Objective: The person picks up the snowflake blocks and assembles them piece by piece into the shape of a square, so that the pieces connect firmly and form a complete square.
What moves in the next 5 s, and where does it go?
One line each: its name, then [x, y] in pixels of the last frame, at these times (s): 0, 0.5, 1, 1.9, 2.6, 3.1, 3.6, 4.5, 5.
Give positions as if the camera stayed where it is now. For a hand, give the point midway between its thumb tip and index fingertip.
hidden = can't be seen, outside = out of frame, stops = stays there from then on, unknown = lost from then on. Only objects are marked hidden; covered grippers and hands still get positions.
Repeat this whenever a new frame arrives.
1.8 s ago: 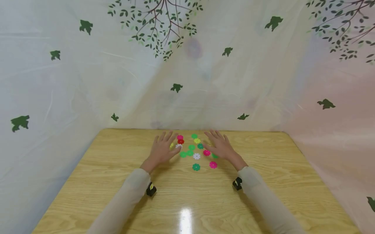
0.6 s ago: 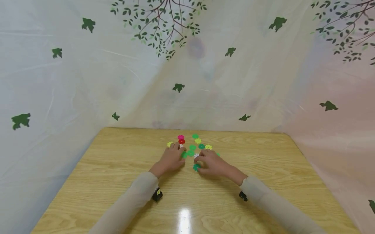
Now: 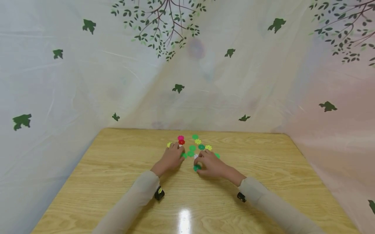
light green snowflake block: [185, 155] [184, 157] [183, 151] [184, 143] [186, 144] [188, 145] [189, 144] [188, 146] [188, 147]
dark green snowflake block: [197, 168] [197, 168] [197, 157] [190, 143] [190, 143] [191, 143] [192, 142] [190, 143] [190, 144]
left hand: [185, 156] [183, 156] [184, 149] [184, 141] [185, 141] [187, 142] [188, 140] [188, 143] [188, 145]
right hand: [196, 169] [197, 168] [197, 156] [191, 142] stops

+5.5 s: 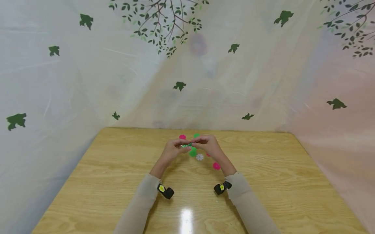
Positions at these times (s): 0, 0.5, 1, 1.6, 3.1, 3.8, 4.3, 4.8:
light green snowflake block: [185, 146] [182, 145] [177, 143] [177, 143] [181, 144] [183, 144] [184, 145] [181, 145]
dark green snowflake block: [190, 144] [188, 143] [184, 141] [183, 141] [186, 141] stops
white snowflake block: [200, 157] [200, 157] [200, 157] [199, 156] [192, 140] stops
left hand: [191, 145] [189, 144] [185, 141] [185, 140] [189, 141] [190, 141] stops
right hand: [192, 143] [193, 140] [199, 153] [199, 154] [193, 138] stops

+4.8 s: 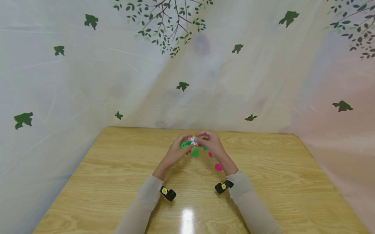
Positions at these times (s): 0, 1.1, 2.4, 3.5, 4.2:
light green snowflake block: [183, 146] [175, 144] [179, 147] [181, 147] [182, 147]
dark green snowflake block: [188, 143] [179, 142] [183, 145] stops
white snowflake block: [194, 141] [183, 139] [189, 144] [191, 144] [192, 144]
light green snowflake block: [195, 155] [195, 154] [197, 141] stops
left hand: [194, 140] [186, 140] [191, 145] [195, 145] [196, 145]
right hand: [196, 138] [195, 153] [197, 141] stops

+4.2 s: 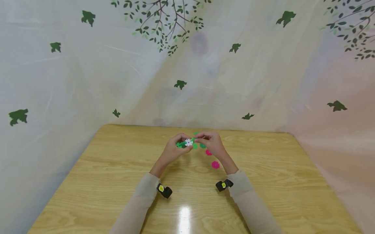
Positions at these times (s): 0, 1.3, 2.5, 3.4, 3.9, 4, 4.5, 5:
white snowflake block: [189, 142] [180, 141] [180, 140] [182, 142] stops
light green snowflake block: [193, 140] [185, 138] [186, 137] [188, 138] stops
pink snowflake block: [216, 165] [216, 165] [207, 151] [195, 136] stops
left hand: [193, 143] [187, 141] [187, 139] [189, 140] stops
right hand: [195, 139] [214, 162] [208, 151] [196, 135] stops

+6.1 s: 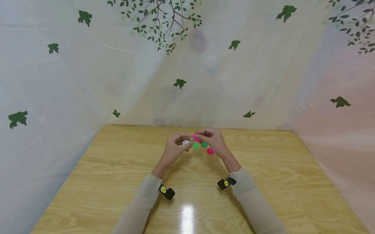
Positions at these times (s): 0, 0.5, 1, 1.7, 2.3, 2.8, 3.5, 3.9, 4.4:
light green snowflake block: hidden [182, 156] [179, 158] [177, 162] stops
dark green snowflake block: hidden [185, 153] [182, 154] [177, 156] stops
white snowflake block: [186, 142] [190, 147] [186, 148] [180, 149] stops
light green snowflake block: [191, 140] hidden hidden hidden hidden [178, 142] [179, 142] hidden hidden
pink snowflake block: [195, 138] [195, 136] [189, 136] [179, 135] [179, 135] [178, 136] [180, 136] stops
green snowflake block: [218, 155] [218, 155] [218, 155] [218, 155] [218, 155] [221, 154] [218, 154] [204, 140] [196, 136]
left hand: [193, 140] [193, 136] [190, 137] [185, 135] [183, 136] stops
right hand: [196, 135] [196, 132] [191, 131] [202, 143] [211, 151] [220, 156] [216, 152] [205, 139] [196, 136]

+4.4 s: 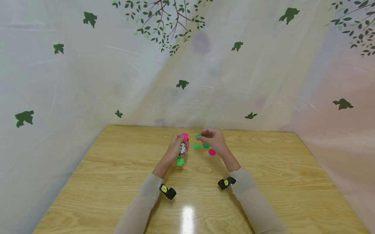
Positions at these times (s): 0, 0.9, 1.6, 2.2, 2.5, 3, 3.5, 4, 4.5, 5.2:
light green snowflake block: [180, 162] [183, 163] [183, 164] [184, 164] [184, 164] [186, 165] [187, 165] [184, 165] stops
green snowflake block: [199, 136] [193, 140] stops
left hand: [184, 137] [187, 138] [186, 136] [186, 137] [186, 137] [191, 136] [193, 139] [193, 139] [190, 136] [190, 137]
right hand: [198, 136] [194, 140] [194, 140] [193, 141] [193, 141] [194, 140] [195, 139] [195, 139] [209, 140] [213, 147]

